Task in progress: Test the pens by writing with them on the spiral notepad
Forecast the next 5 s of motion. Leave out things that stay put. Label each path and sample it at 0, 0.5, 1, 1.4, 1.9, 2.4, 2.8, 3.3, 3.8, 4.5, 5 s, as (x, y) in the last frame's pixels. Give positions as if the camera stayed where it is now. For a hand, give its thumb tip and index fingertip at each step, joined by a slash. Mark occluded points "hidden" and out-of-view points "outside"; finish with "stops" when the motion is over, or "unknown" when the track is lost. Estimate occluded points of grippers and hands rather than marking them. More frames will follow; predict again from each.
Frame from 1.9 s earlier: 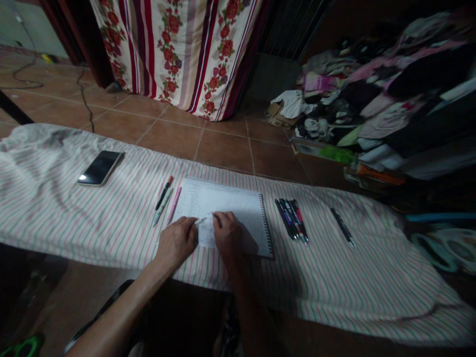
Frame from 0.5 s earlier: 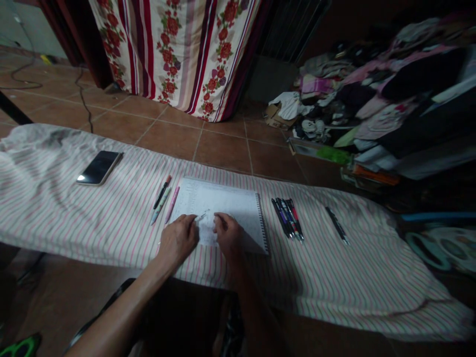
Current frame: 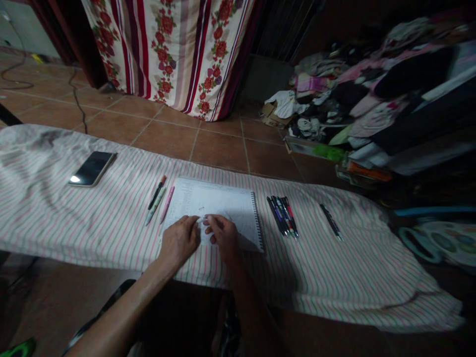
thin pen ink refill: hidden (208, 220) (211, 219) (215, 215) (209, 211) (195, 214) hidden hidden hidden hidden hidden
right hand: (209, 216)/(205, 218) (212, 215)/(211, 219) (223, 212)/(223, 215) (235, 209)/(235, 211) (226, 209)/(225, 210) (211, 213)/(212, 214) (210, 215)/(213, 216) (210, 215)/(211, 216) (210, 216)/(210, 217) (206, 220)/(204, 220) (203, 223)/(201, 221)

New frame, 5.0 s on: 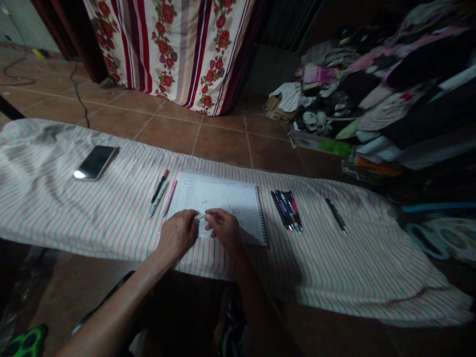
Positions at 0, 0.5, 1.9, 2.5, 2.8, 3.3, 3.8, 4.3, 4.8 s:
white pen with red trim: (199, 216) (203, 214) (188, 207) (202, 209) (194, 219) (181, 216) (164, 210) (166, 207) (168, 206)
thin pen ink refill: hidden hidden hidden hidden hidden (191, 213) (196, 216) (198, 216) (202, 200)
left hand: (196, 220)/(198, 217) (201, 218)/(203, 208) (191, 206)/(194, 208) (189, 216)/(192, 229) (191, 226)/(195, 215) (176, 224)/(185, 213) (171, 215)/(175, 207) stops
right hand: (207, 216)/(205, 214) (211, 212)/(212, 212) (204, 213)/(203, 209) (217, 205)/(216, 202) (198, 218)/(199, 213) (194, 219)/(192, 209) (210, 214)/(205, 210) (210, 218)/(205, 217) (211, 212)/(210, 208)

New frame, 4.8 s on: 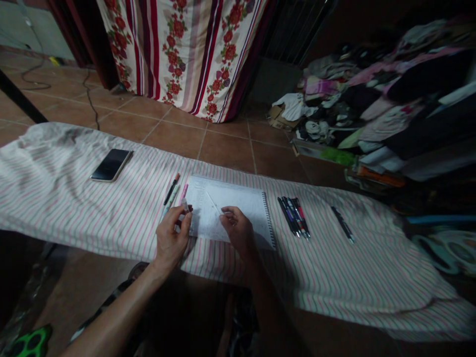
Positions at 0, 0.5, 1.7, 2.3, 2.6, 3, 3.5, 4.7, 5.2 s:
white pen with red trim: (185, 208) (195, 207) (221, 220) stops
thin pen ink refill: (214, 203) (230, 206) (250, 211) (252, 212) (253, 212) (252, 211) (247, 212) hidden hidden
left hand: (190, 216)/(192, 210) (199, 216)/(201, 212) (215, 227)/(218, 220) stops
right hand: (223, 216)/(221, 211) (246, 206)/(236, 205) (277, 205)/(267, 204) (274, 206)/(262, 208) (275, 207)/(264, 206) (273, 206)/(263, 204) (256, 208)/(254, 203) (234, 215)/(228, 207) (237, 212)/(231, 207)

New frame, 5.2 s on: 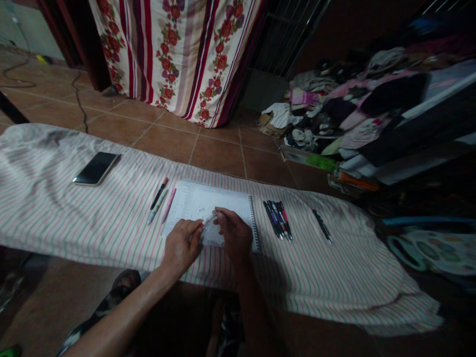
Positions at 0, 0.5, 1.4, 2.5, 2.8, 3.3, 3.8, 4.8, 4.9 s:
white pen with red trim: (207, 221) (206, 222) (204, 219) (186, 212) (186, 211) (189, 213) (200, 217) (209, 222) (209, 222)
left hand: (201, 229)/(203, 223) (201, 230)/(204, 224) (198, 227)/(202, 222) (184, 221)/(186, 217) (182, 221)/(185, 217) (186, 222)/(187, 218) (195, 226)/(197, 222) (200, 233)/(203, 229) (199, 233)/(203, 228)
right hand: (220, 215)/(215, 210) (219, 215)/(215, 212) (231, 210)/(229, 205) (205, 212)/(200, 206) (204, 212)/(200, 212) (210, 208)/(208, 206) (217, 211)/(219, 206) (225, 211)/(223, 206) (224, 211)/(221, 206)

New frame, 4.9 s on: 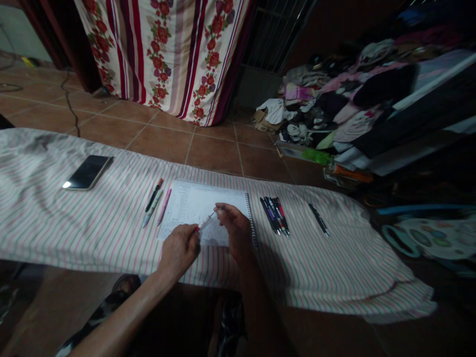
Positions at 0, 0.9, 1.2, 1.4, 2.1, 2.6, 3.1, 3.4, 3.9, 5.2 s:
white pen with red trim: (205, 222) (205, 221) (205, 221) (205, 221) (204, 220) (204, 221) (203, 220) (201, 219) (196, 216) (205, 220)

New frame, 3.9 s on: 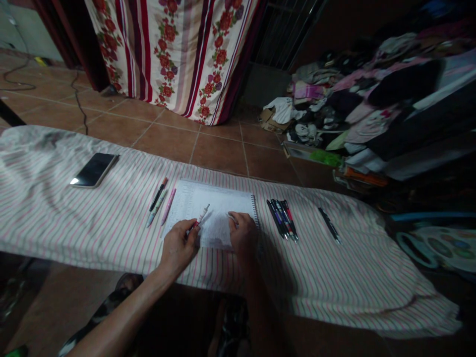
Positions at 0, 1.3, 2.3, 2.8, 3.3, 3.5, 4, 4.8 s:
white pen with red trim: (201, 218) (209, 223) stops
left hand: (195, 227)/(198, 223) (201, 235)/(206, 230) stops
right hand: (231, 219)/(228, 213) (232, 211)/(231, 207) (226, 211)/(226, 209) (225, 212)/(225, 209) (225, 212)/(224, 209) (226, 212)/(225, 209) (223, 214)/(221, 210) (218, 215)/(218, 213)

